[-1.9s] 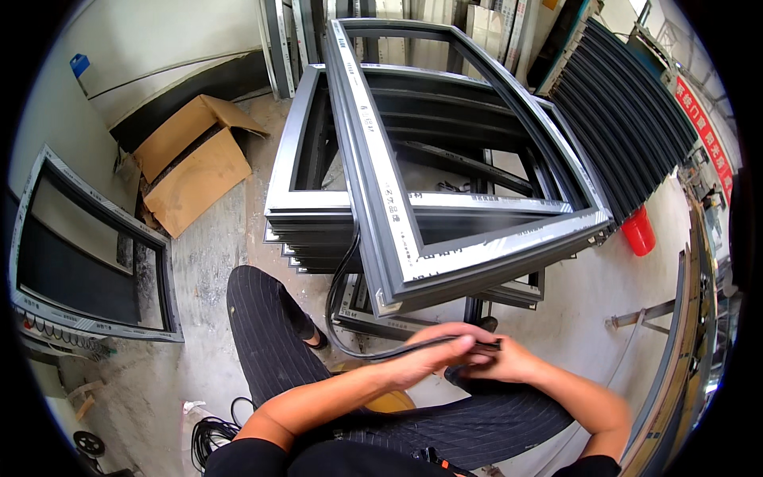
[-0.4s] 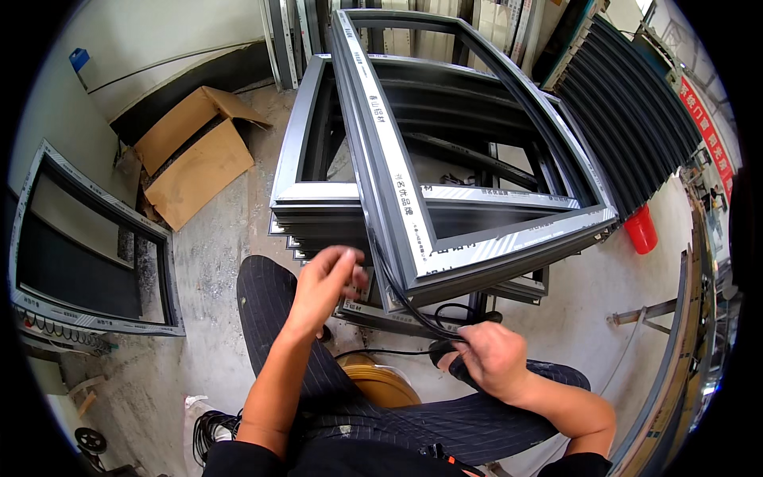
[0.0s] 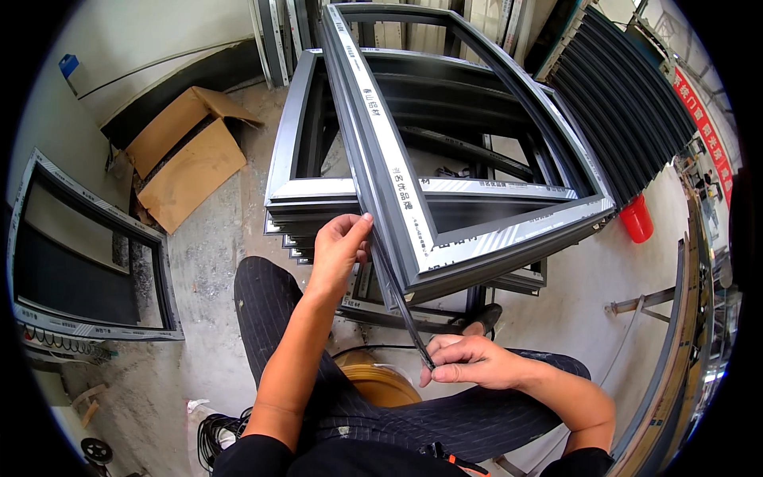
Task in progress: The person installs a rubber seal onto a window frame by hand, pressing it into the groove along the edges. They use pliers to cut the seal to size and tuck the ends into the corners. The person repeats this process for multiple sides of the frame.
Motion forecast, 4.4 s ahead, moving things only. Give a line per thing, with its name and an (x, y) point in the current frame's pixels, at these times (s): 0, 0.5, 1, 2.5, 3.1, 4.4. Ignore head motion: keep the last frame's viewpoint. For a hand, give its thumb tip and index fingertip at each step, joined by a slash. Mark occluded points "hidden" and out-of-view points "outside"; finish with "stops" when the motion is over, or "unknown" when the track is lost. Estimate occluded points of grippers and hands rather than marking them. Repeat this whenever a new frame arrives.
black rubber seal strip: (405, 316) (394, 318) (395, 330) (392, 312) stops
orange-handled cutting pliers: (451, 458) (451, 458) (451, 458) (451, 458) (435, 440) (404, 431)
left hand: (368, 215)/(370, 229) (374, 231)/(377, 245) (383, 263)/(385, 284) (387, 318)/(392, 331) stops
right hand: (435, 377)/(420, 380) (421, 378)/(405, 386) (415, 377)/(401, 380) (442, 455)/(431, 445) (428, 437)/(415, 425) (409, 447)/(403, 421)

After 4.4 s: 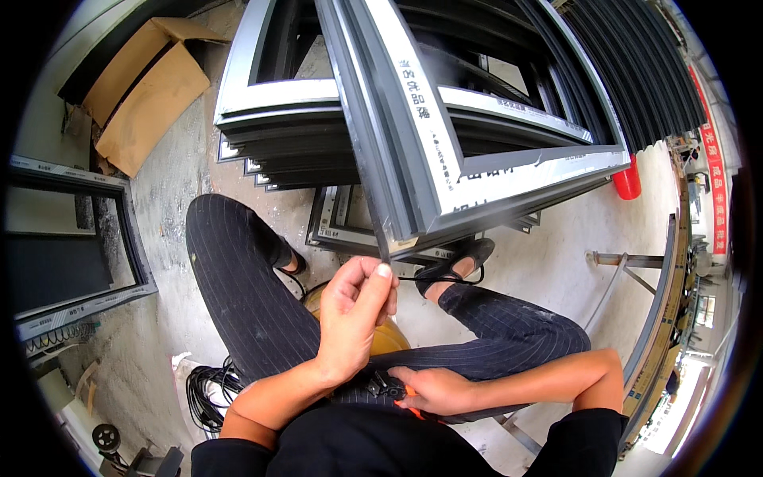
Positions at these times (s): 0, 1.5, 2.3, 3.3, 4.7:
black rubber seal strip: (385, 255) (376, 255) (383, 260) (390, 291) (391, 301)
orange-handled cutting pliers: (399, 394) (425, 293) (434, 285) (447, 416) (447, 416)
left hand: (384, 266)/(392, 282) (367, 276)/(361, 276) (371, 271)/(366, 272) (386, 250)/(395, 242) (390, 238)/(381, 261)
right hand: (402, 405)/(394, 374) (412, 318)/(409, 275) (436, 302)/(443, 277) (413, 355)/(420, 306) (413, 333)/(394, 342)

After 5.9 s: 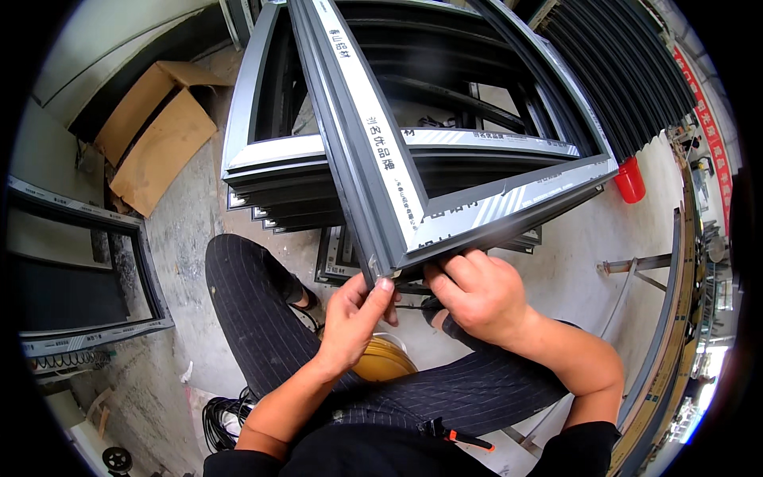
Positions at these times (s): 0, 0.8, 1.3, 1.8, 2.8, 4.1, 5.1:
aluminium window frame: (444, 101) (376, 83) (383, 74) stops
black rubber seal strip: (408, 286) (296, 247) (364, 275) (388, 290) (472, 224) (400, 249) (424, 247)
left hand: (391, 283)/(398, 288) (205, 213)/(226, 230) (400, 283)/(402, 282) (475, 293)/(493, 278) (313, 250)/(327, 234) (193, 209)/(211, 211) (201, 171)/(219, 180)
right hand: (447, 290)/(440, 273) (543, 240)/(541, 230) (452, 294)/(448, 272) (509, 251)/(504, 244) (619, 209)/(617, 206) (576, 195)/(577, 186) (570, 224)/(572, 217)

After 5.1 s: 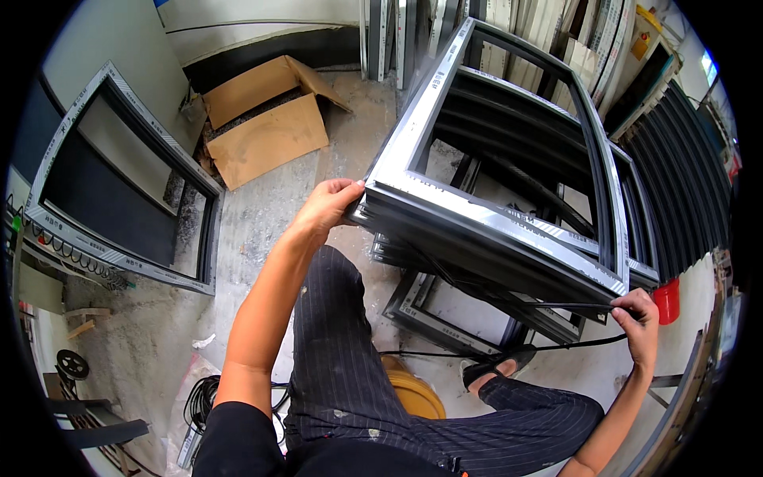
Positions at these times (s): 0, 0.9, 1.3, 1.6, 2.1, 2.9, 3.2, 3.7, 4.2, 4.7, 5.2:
black rubber seal strip: (525, 304) (582, 356) (580, 356) (600, 316) (601, 317) (613, 324) (616, 327) (611, 325) (596, 324) stops
left hand: (362, 183)/(368, 196) (382, 223)/(397, 237) (411, 234)/(422, 247) (429, 243)/(435, 256) (467, 259)/(470, 271) (485, 266)/(490, 281) (494, 272)/(494, 282) (529, 285)/(525, 296) (501, 278)/(502, 294) (471, 275)/(472, 291) (554, 298)/(549, 314)
right hand: (616, 313)/(618, 310) (636, 303)/(629, 332) (627, 306)/(617, 327) (619, 310)/(611, 320) (615, 309)/(608, 321) (623, 340)/(624, 336) (628, 333)/(623, 334) (620, 325)/(613, 337) (615, 323)/(610, 337) stops

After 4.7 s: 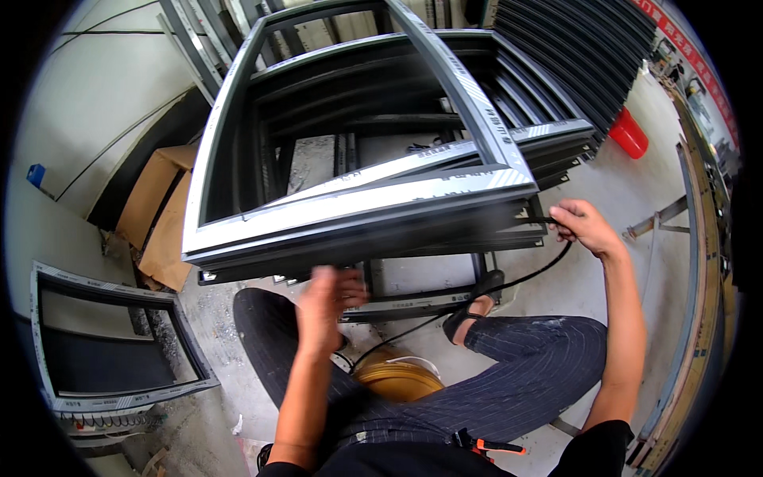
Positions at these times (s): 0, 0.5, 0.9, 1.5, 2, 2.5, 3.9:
aluminium window frame: (348, 129) (348, 129) (348, 129) (348, 129) (345, 128) (336, 141) (324, 157)
black rubber seal strip: (534, 221) (528, 228) (528, 227) (530, 261) (530, 261) (530, 261) (364, 335)
orange-handled cutting pliers: (482, 444) (482, 444) (482, 444) (482, 444) (482, 444) (482, 444) (503, 444)
left hand: (321, 269)/(351, 275) (437, 234)/(455, 249) (477, 228)/(489, 241) (302, 267)/(332, 275) (272, 220)/(276, 215) (185, 177)/(191, 163) (321, 348)/(346, 351)
right hand: (552, 209)/(558, 227) (549, 212)/(553, 229) (545, 212)/(547, 228) (550, 190)/(552, 184) (438, 239)/(469, 213) (272, 311)/(300, 263) (464, 436)/(446, 431)

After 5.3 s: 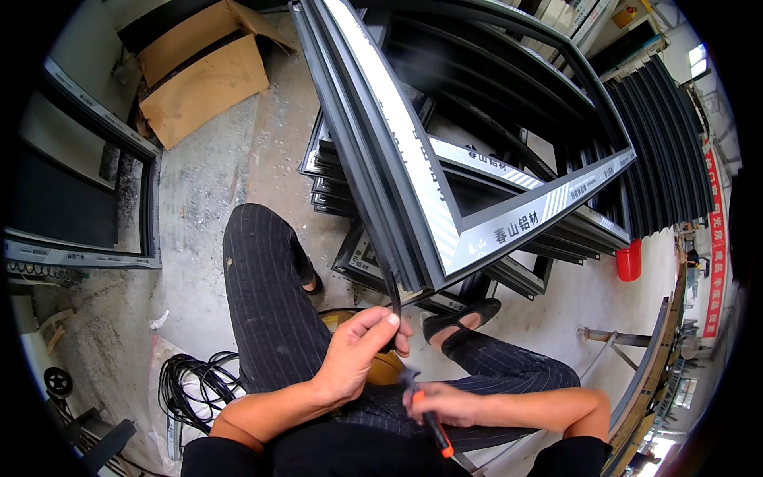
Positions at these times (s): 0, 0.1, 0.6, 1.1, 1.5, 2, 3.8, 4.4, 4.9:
black rubber seal strip: (395, 301) (395, 302) (386, 307) (389, 310) (390, 311) (387, 306) (388, 315) (391, 324) (403, 295)
orange-handled cutting pliers: (427, 411) (434, 370) (446, 341) (436, 337) (437, 335) (436, 334) (447, 444) stops
left hand: (394, 318)/(408, 332) (394, 318)/(407, 332) (381, 327)/(388, 333) (383, 329)/(378, 326) (380, 328)/(378, 321) (381, 325)/(377, 320) (371, 230)/(371, 250) (398, 286)/(385, 304) (395, 294)/(386, 313)
right hand: (409, 407)/(402, 400) (428, 376)/(410, 365) (452, 368)/(436, 326) (448, 358)/(427, 316) (449, 357)/(431, 314) (453, 349)/(449, 322) (421, 356)/(395, 358) (415, 355)/(394, 357) (447, 314)/(451, 301)

